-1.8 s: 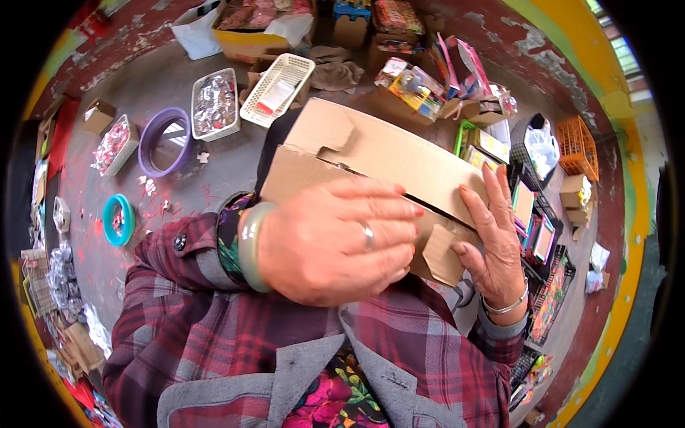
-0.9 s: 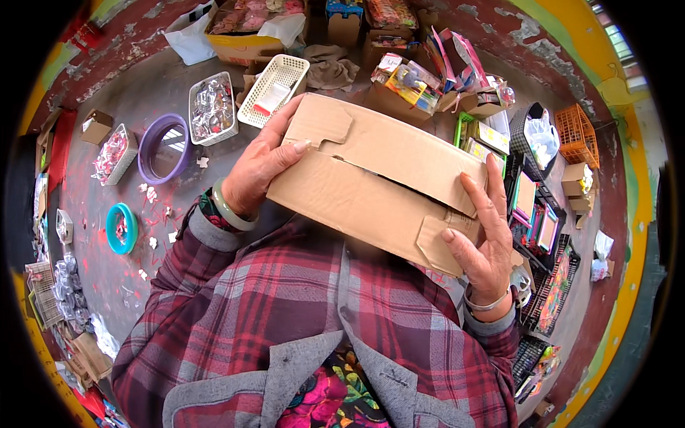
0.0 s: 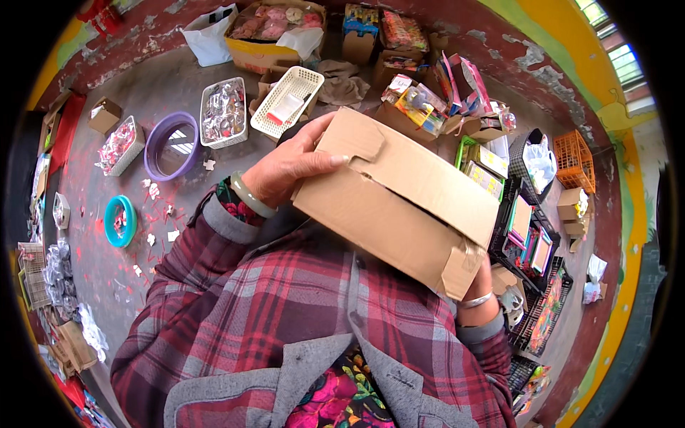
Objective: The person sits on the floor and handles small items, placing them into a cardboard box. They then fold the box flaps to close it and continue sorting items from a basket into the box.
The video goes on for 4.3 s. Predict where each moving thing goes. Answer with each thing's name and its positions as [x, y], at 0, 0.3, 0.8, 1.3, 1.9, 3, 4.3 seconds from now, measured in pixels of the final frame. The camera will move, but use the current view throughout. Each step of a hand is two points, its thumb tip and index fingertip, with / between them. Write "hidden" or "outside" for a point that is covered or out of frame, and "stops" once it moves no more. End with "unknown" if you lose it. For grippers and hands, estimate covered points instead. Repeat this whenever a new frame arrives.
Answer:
long brown cardboard box: [398, 197] [452, 174] [389, 161] [382, 191] [358, 161] [247, 79] [257, 173]
left hand: [343, 158]/[347, 115] [355, 210]/[368, 84] [282, 141]/[307, 133] [283, 148]/[316, 123] [246, 167]/[263, 160] [166, 134]/[179, 113] [249, 188]/[238, 191]
right hand: [476, 233]/[459, 220] [547, 217]/[518, 182] [483, 193]/[474, 184] [444, 248]/[488, 178] [490, 212]/[490, 172] [391, 149]/[382, 140] [295, 188]/[296, 183]

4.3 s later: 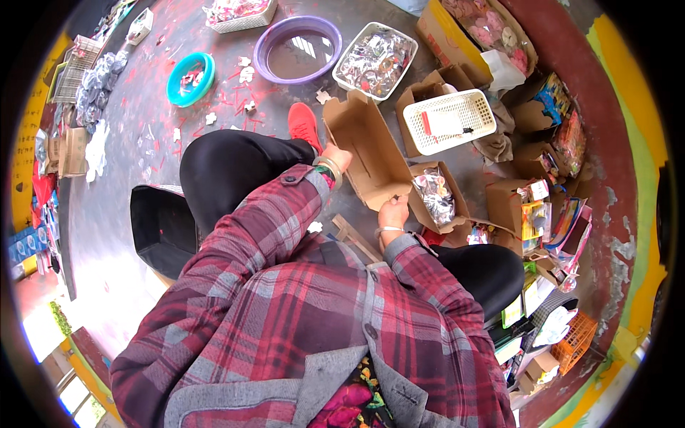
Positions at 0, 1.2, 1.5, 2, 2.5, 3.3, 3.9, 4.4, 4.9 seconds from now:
long brown cardboard box: [367, 150] [369, 154] [370, 155] [352, 153] [371, 154] [371, 154] [371, 154] [367, 154] [365, 149]
clear packet with pink trinket: hidden hidden hidden hidden [440, 197] [363, 150] stops
clear packet with silver bow hair tie: hidden hidden hidden hidden hidden hidden hidden [421, 180] [453, 170]
left hand: [348, 155]/[334, 146] [342, 156]/[335, 147] [347, 151]/[334, 138] [381, 190]/[371, 172] [400, 213]/[391, 183] [394, 216]/[389, 181] [393, 216]/[389, 182] [390, 216]/[386, 181] [391, 205]/[385, 183]
right hand: [391, 198]/[394, 192] [401, 178]/[407, 156] [401, 183]/[400, 162] [443, 188]/[451, 188] [444, 191]/[445, 191] [437, 173]/[436, 168] [459, 184]/[460, 179] [421, 195]/[436, 181] [458, 178]/[455, 174]

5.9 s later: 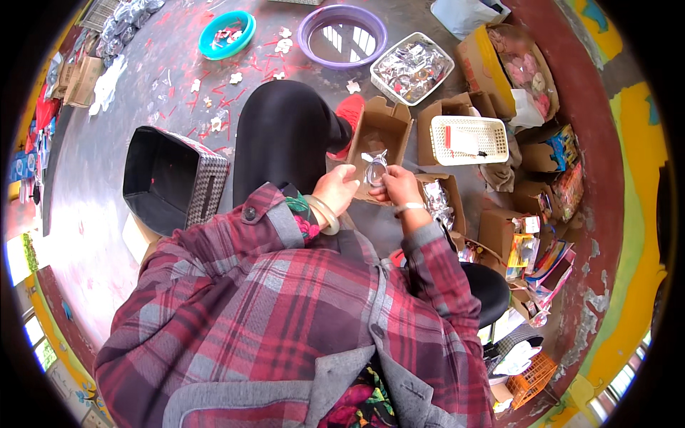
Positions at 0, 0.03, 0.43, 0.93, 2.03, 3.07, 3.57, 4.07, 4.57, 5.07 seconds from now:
long brown cardboard box: [379, 141] [380, 140] [391, 149] [390, 155] stops
clear packet with silver bow hair tie: [374, 168] [374, 161] [403, 160] [401, 165] [379, 147] hidden hidden hidden hidden hidden
clear packet with small beads: hidden hidden hidden hidden [447, 217] [398, 168] [381, 169] stops
left hand: [356, 181]/[351, 168] [356, 181]/[349, 165] [366, 169]/[353, 157] [358, 170]/[355, 159] [353, 173]/[351, 166] [364, 169]/[359, 160] [361, 172]/[357, 159] [358, 169]/[355, 160] [359, 180]/[345, 175] [344, 180]/[344, 173]
right hand: [384, 173]/[379, 171] [383, 168]/[379, 166] [407, 166]/[407, 155] [408, 170]/[408, 166] [454, 215]/[452, 212] [410, 170]/[409, 169] [473, 182]/[469, 178] [432, 202]/[441, 200] [424, 201]/[436, 197] [432, 199]/[437, 198]

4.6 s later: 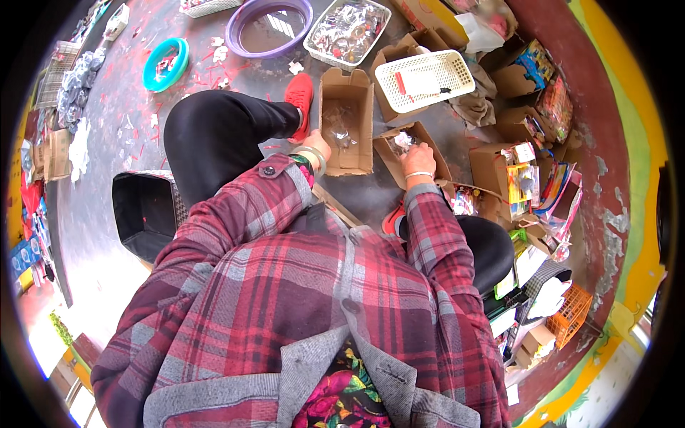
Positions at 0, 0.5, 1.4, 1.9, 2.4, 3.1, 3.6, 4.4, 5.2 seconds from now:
clear packet with hair tie: hidden [403, 143] [338, 110] [336, 114] hidden hidden hidden hidden hidden
clear packet with pink ornament: hidden hidden hidden hidden hidden [432, 160] [369, 137] [354, 123] [354, 123]
left hand: [328, 155]/[314, 155] [310, 160]/[309, 153] [327, 145]/[323, 136] [322, 154]/[319, 151] [314, 153]/[314, 145] [321, 149]/[320, 141] [330, 144]/[326, 138] stops
right hand: [400, 157]/[412, 149] [408, 153]/[414, 150] [353, 114]/[357, 114] [446, 140]/[443, 138] [416, 172]/[430, 160] [432, 153]/[437, 157] [383, 130]/[386, 129] [447, 134]/[445, 130] [419, 178]/[424, 170]

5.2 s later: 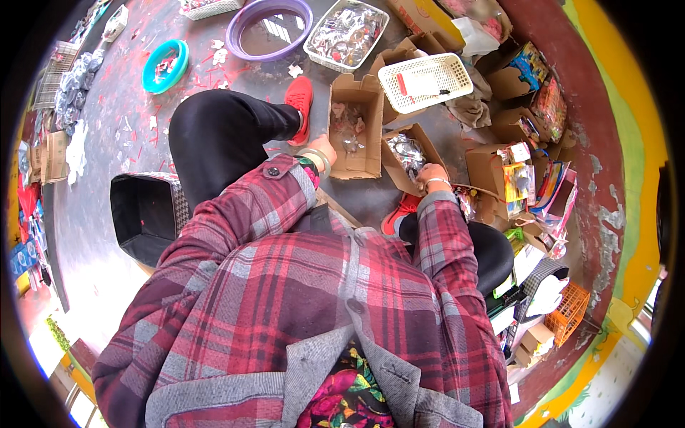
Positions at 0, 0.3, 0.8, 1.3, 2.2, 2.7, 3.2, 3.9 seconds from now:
clear packet with cream ornament: [417, 171] [425, 154] [351, 131] [343, 140] hidden hidden hidden hidden
clear packet with pale trinket: hidden hidden hidden hidden [402, 150] [396, 125] [349, 137] hidden
right hand: [417, 179]/[422, 172] [429, 158]/[432, 158] [372, 130]/[374, 129] [438, 136]/[437, 136] [410, 154]/[410, 144] [404, 131]/[405, 129] [402, 124]/[398, 122] [416, 162]/[425, 155]

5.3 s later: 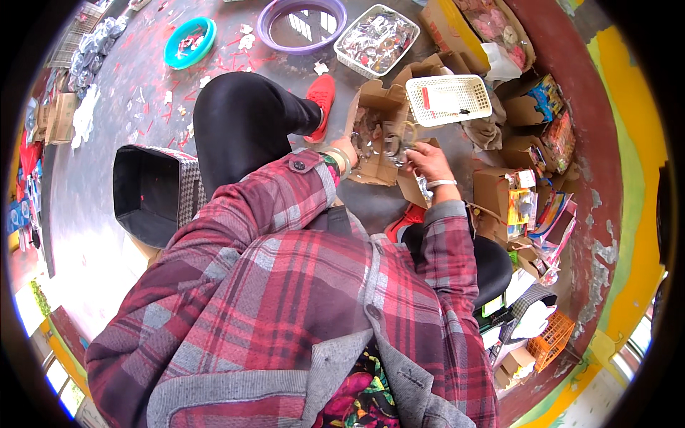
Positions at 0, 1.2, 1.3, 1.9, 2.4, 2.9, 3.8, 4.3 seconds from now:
clear packet with ring-shaped hair tie: [395, 143] [361, 143] hidden hidden hidden hidden hidden hidden
clear packet with red and green trinket: hidden hidden hidden [410, 160] [413, 167] [415, 143] [365, 144] hidden
left hand: [352, 156]/[344, 146] [347, 155]/[342, 146] [345, 156]/[341, 148] [344, 154]/[340, 147] [337, 159]/[336, 152] [350, 155]/[342, 145] [344, 159]/[341, 154] [339, 156]/[337, 148]
right hand: [408, 151]/[406, 153] [412, 169]/[425, 164] [409, 168]/[426, 159] [410, 167]/[415, 157] [414, 167]/[417, 161] [426, 134]/[423, 133] [452, 162]/[451, 160] [431, 185]/[436, 177]

